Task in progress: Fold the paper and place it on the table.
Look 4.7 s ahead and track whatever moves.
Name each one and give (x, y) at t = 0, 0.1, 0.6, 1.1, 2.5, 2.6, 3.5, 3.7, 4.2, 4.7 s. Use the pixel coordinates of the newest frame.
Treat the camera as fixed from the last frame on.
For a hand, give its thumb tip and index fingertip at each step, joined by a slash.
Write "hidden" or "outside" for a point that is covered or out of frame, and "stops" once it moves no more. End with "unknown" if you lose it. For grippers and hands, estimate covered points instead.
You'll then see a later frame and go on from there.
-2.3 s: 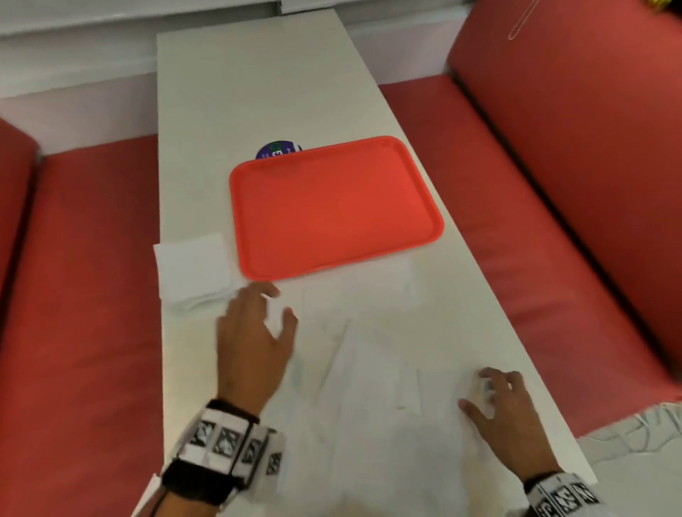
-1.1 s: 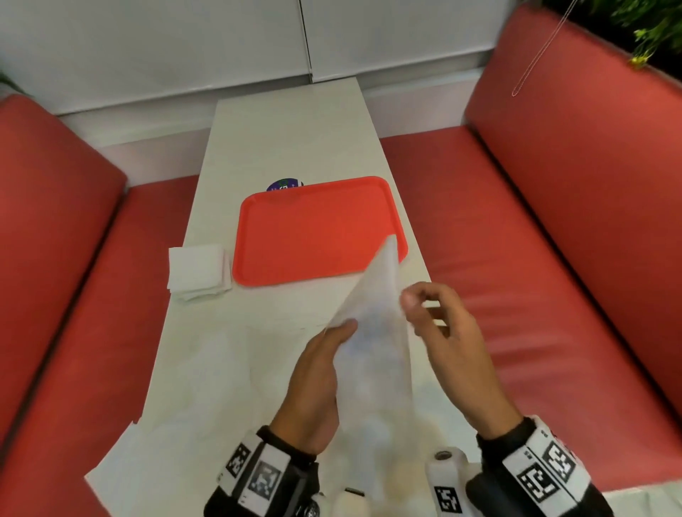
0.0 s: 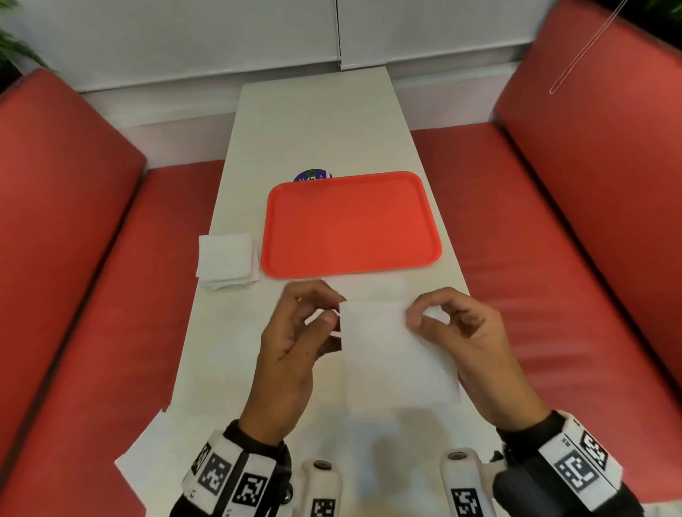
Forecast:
white paper napkin: (394, 355) (379, 351) (276, 338) (245, 271) (225, 255) stops
white paper napkin: (358, 302) (358, 302) (358, 302) (358, 302) (358, 302) (370, 304) (385, 301) (394, 314) (388, 287) (368, 305)
left hand: (332, 321)/(342, 310) (314, 307)/(319, 283) (258, 295)/(264, 302) (214, 262)/(217, 272) (311, 373)/(300, 362) (319, 371)/(307, 360) (383, 302)/(382, 292) (395, 301)/(394, 292) (368, 289)/(371, 281) (327, 287)/(337, 272)
right hand: (407, 324)/(412, 323) (391, 320)/(398, 313) (266, 304)/(271, 301) (276, 272)/(290, 278) (399, 295)/(402, 288) (410, 291)/(411, 304) (425, 337)/(419, 321) (436, 321)/(428, 302) (432, 279)/(419, 273) (400, 277)/(388, 269)

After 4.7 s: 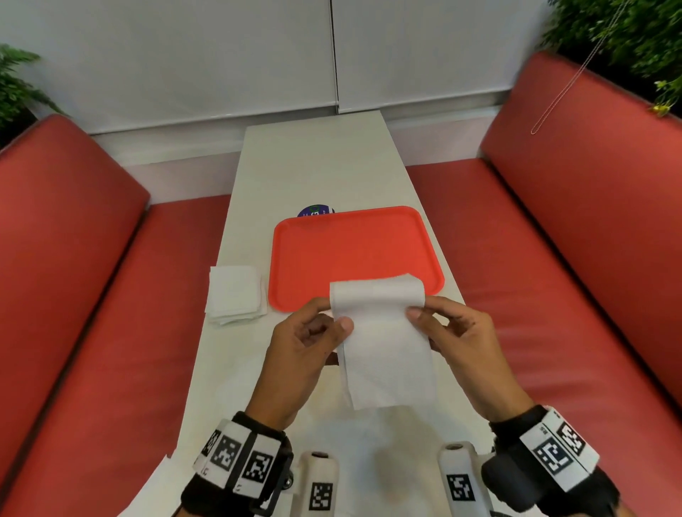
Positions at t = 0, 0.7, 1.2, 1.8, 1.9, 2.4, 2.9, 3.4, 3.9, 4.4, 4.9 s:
white paper napkin: (383, 339) (306, 357) (262, 298) (238, 309) (237, 314) (254, 316) (233, 290) stops
white paper napkin: hidden hidden hidden hidden hidden hidden (380, 362) (380, 362) (399, 302) (427, 321) (458, 332)
left hand: (346, 323)/(357, 309) (296, 340)/(304, 327) (256, 288)/(268, 283) (239, 288)/(245, 284) (239, 290)/(246, 290) (248, 297)/(254, 297) (232, 279)/(214, 273) (212, 270)/(189, 268) (382, 340)/(369, 347) (422, 306)/(424, 294) (420, 324)/(429, 313)
right hand: (416, 313)/(404, 305) (319, 331)/(319, 314) (290, 288)/(296, 261) (266, 303)/(262, 274) (262, 308)/(254, 277) (263, 287)/(261, 290) (374, 313)/(376, 314) (407, 341)/(425, 336) (426, 295)/(430, 283) (458, 321)/(449, 308) (494, 314)/(472, 306)

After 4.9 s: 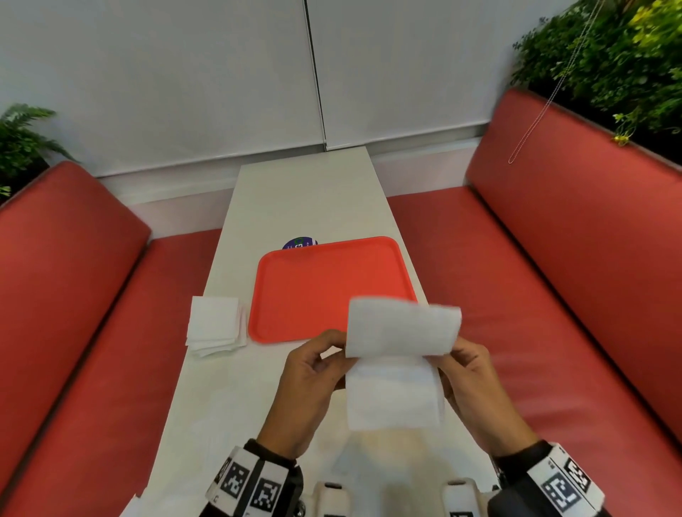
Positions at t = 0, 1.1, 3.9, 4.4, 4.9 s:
white paper napkin: (396, 362) (354, 397) hidden (219, 325) (219, 325)
left hand: (357, 355)/(367, 344) (326, 361)/(329, 353) unknown
right hand: (423, 344)/(403, 337) (375, 352)/(371, 356) unknown

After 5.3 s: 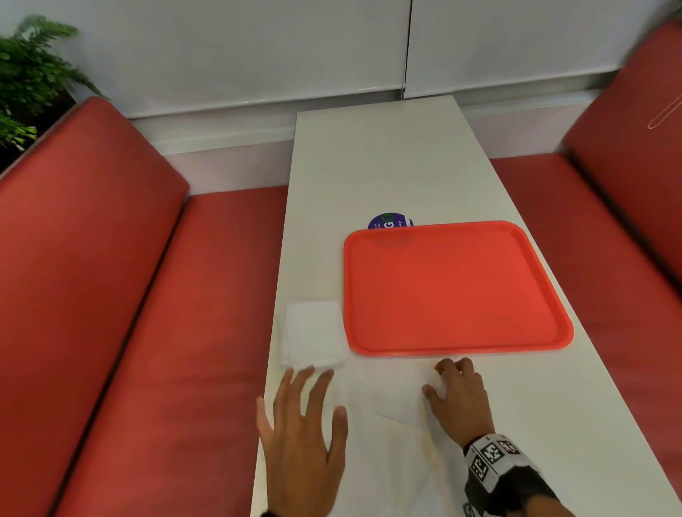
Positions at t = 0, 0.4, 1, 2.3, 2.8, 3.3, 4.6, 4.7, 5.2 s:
white paper napkin: (392, 391) (446, 433) (595, 487) outside (324, 342) (317, 330) stops
white paper napkin: (474, 474) (474, 474) (474, 474) (474, 474) (474, 474) (474, 474) (463, 488) (469, 475) (555, 472)
left hand: (341, 409)/(335, 374) (424, 480)/(403, 458) (610, 508)/(584, 467) outside (304, 318)/(300, 332) (315, 314)/(285, 298) (471, 494)/(475, 504) (495, 495)/(499, 507) outside/(612, 488)
right hand: (426, 388)/(439, 372) (463, 426)/(470, 426) outside/(674, 480) outside (490, 451)/(496, 462) (541, 503)/outside outside/(549, 499) outside/(560, 476) outside/(663, 502)

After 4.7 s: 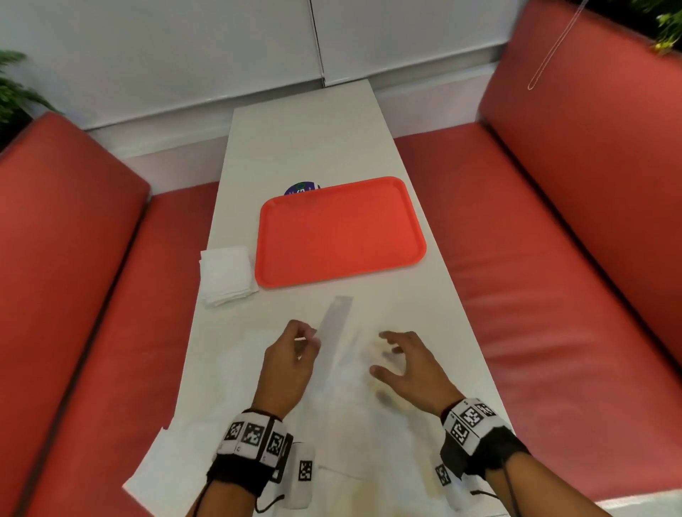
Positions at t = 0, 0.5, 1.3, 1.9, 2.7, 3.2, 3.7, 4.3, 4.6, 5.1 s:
white paper napkin: (330, 352) (351, 321) (365, 332) (321, 317) (244, 329) (216, 265) (224, 271) stops
white paper napkin: hidden hidden hidden hidden hidden (342, 380) (342, 380) (318, 364) (309, 333) (347, 324)
left hand: (315, 340)/(313, 344) (326, 306)/(330, 292) (316, 312)/(345, 311) (297, 289)/(298, 274) (224, 286)/(235, 295) (204, 248)/(195, 266) (205, 267)/(185, 259) (320, 356)/(307, 315) (305, 322)/(302, 319) (312, 315)/(317, 296)
right hand: (371, 367)/(378, 334) (371, 301)/(363, 298) (417, 298)/(377, 308) (330, 317)/(336, 246) (257, 295)/(255, 299) (319, 297)/(317, 298) (367, 376)/(379, 355) (351, 333)/(348, 331) (335, 329)/(338, 305) (378, 303)/(362, 291)

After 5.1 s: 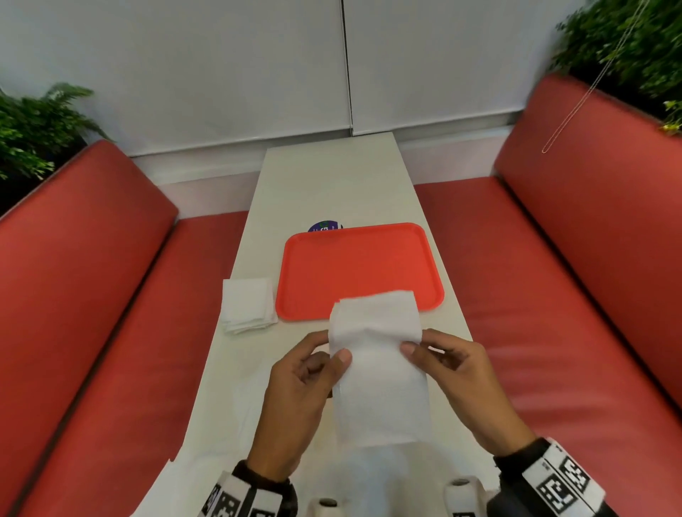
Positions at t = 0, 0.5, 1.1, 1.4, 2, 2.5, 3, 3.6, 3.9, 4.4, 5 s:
white paper napkin: (379, 368) (382, 385) (368, 389) (322, 376) (248, 296) (247, 299) (247, 299) (247, 299) (247, 299) (247, 299) hidden
white paper napkin: hidden hidden hidden hidden (362, 433) (359, 432) (332, 375) (395, 359) (412, 365) (387, 381) (249, 296)
left hand: (347, 356)/(354, 337) (332, 351)/(352, 354) (354, 345)/(359, 355) (291, 346)/(296, 355) (234, 282)/(228, 286) (247, 339)/(236, 329) (316, 374)/(314, 355) (375, 348)/(382, 333) (382, 358)/(388, 339) (348, 339)/(349, 340) (232, 276)/(228, 281)
right hand: (409, 349)/(395, 337) (407, 348)/(397, 351) (375, 361)/(373, 343) (338, 340)/(341, 351) (366, 443)/(389, 426) (385, 433)/(371, 412) (359, 360)/(354, 357) (423, 339)/(413, 334) (435, 339)/(424, 332) (397, 353)/(399, 347) (393, 425)/(369, 379)

